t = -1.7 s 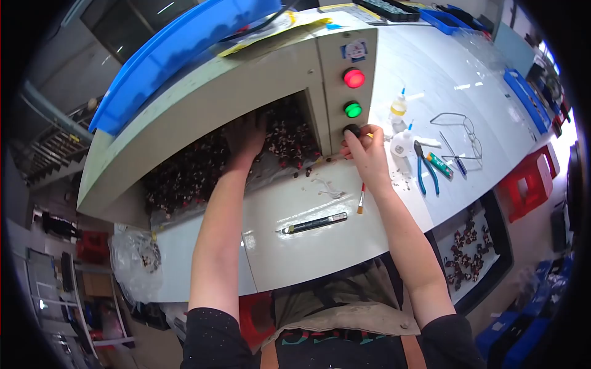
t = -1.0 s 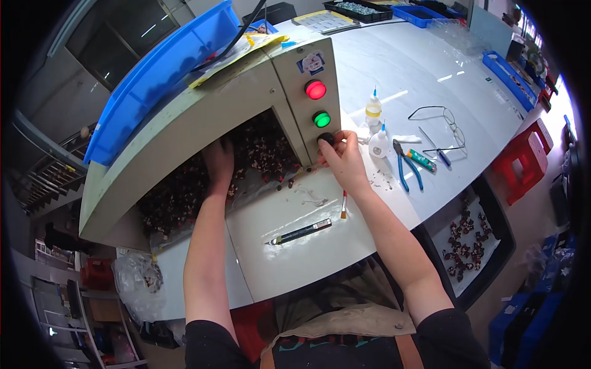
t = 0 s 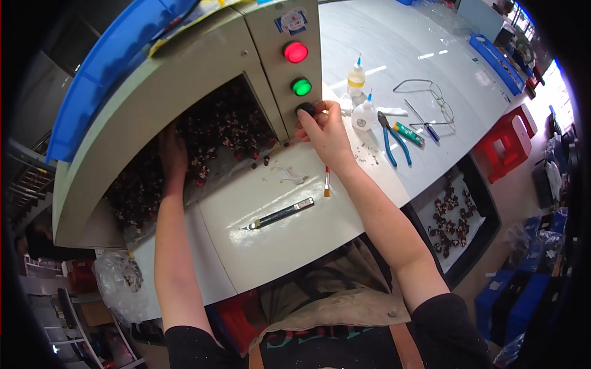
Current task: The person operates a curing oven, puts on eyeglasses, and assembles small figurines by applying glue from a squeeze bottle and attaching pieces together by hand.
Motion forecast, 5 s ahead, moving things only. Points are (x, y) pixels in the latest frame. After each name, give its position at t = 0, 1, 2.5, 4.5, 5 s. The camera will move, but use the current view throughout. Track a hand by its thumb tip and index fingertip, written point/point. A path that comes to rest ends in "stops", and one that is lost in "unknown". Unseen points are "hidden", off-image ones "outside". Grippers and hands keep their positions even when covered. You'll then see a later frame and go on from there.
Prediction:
left hand: (176, 137)/(174, 117) (171, 133)/(171, 120) (210, 240)/(206, 222) unknown
right hand: (300, 114)/(314, 111) (302, 118)/(320, 112) (453, 137)/(453, 122) unknown

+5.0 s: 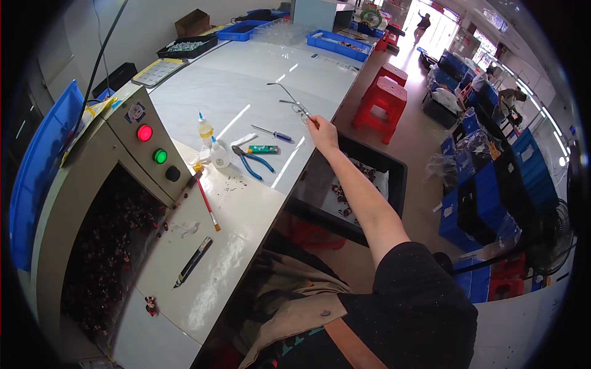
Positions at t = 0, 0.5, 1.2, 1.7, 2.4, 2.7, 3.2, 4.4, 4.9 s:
wire-rimmed eyeglasses: hidden hidden (187, 302) outside hidden hidden hidden hidden hidden
small brown figurine with red bow: (151, 305) (151, 305) (151, 305) (151, 305) (151, 305) (151, 305) (151, 305) (193, 294) (193, 288)
black utility knife: (193, 262) (193, 262) (193, 262) (193, 262) (193, 262) (193, 262) (193, 262) (184, 230) (185, 232)

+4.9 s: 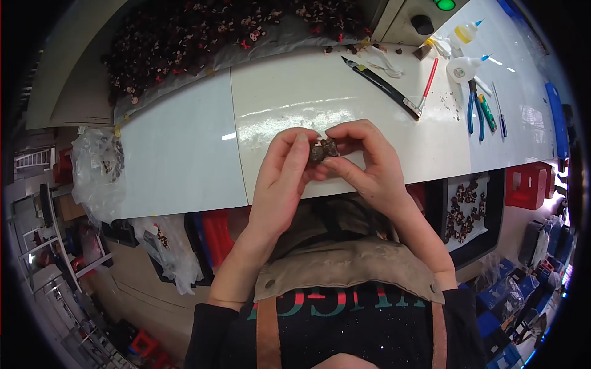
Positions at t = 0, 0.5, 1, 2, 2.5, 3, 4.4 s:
small brown figurine with red bow: (322, 150) (323, 148) (324, 146) (327, 152) (321, 148) (325, 152) (336, 157)
left hand: (299, 143)/(315, 130) (303, 144)/(311, 122) (307, 149)/(311, 121) (316, 154)/(318, 127) (312, 155)/(311, 123) (317, 160)/(318, 132) (329, 138)/(337, 123)
right hand: (330, 162)/(332, 133) (328, 168)/(339, 140) (325, 167)/(338, 143) (327, 167)/(341, 149) (329, 160)/(337, 144) (329, 164)/(337, 150) (331, 167)/(342, 151)

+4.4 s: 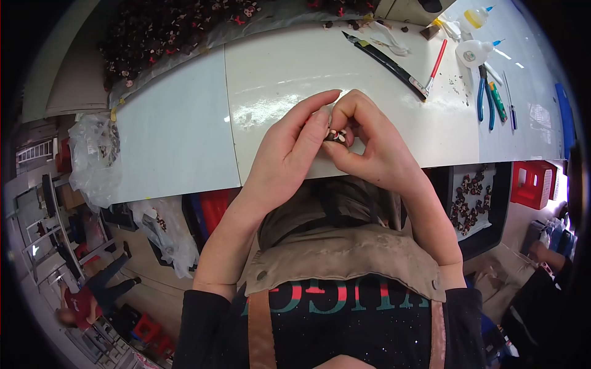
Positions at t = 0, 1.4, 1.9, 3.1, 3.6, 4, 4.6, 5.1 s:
small brown figurine with red bow: (334, 136) (321, 134) (314, 131) (315, 143) (298, 143) (311, 143) (311, 143) (316, 153)
white glue bottle with blue nozzle: (474, 53) (474, 53) (474, 53) (474, 53) (474, 53) (477, 53) (444, 152) (407, 172)
left hand: (325, 113)/(336, 99) (309, 106)/(319, 97) (300, 104)/(317, 97) (312, 141)/(315, 109) (306, 162)/(305, 112) (314, 160)/(307, 113) (313, 159)/(311, 116) (318, 169)/(320, 126)
right hand: (328, 146)/(340, 129) (318, 145)/(326, 127) (309, 144)/(319, 125) (486, 99)/(492, 87) (480, 58)/(489, 48) (470, 54)/(476, 59) (433, 166)/(454, 132) (414, 204)/(429, 156)

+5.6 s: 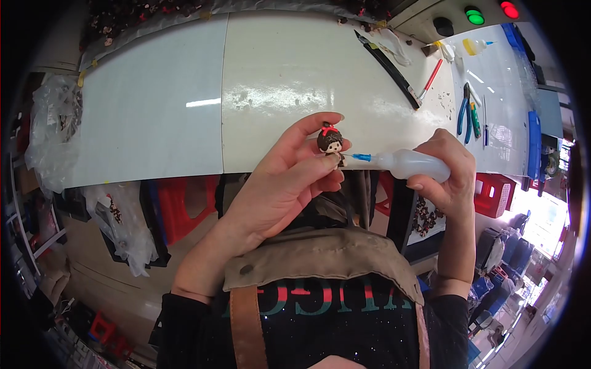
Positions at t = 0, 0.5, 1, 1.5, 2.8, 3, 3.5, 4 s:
small brown figurine with red bow: (331, 143) (331, 143) (330, 143) (337, 147) (363, 125) (373, 126) (361, 129) (362, 127)
white glue bottle with blue nozzle: (412, 165) (408, 163) (409, 162) (415, 167) (458, 72) stops
left hand: (333, 161)/(334, 117) (331, 161)/(334, 118) (330, 158)/(335, 117) (334, 162)/(341, 120) (357, 128)/(354, 98) (368, 134)/(367, 101) (359, 127)/(356, 114) (359, 121)/(355, 107)
right hand: (400, 187)/(417, 155) (395, 185)/(416, 154) (394, 184)/(418, 153) (399, 191)/(425, 158) (469, 93)/(482, 89) (396, 142)/(408, 121) (370, 147)/(382, 130) (372, 146)/(380, 125)

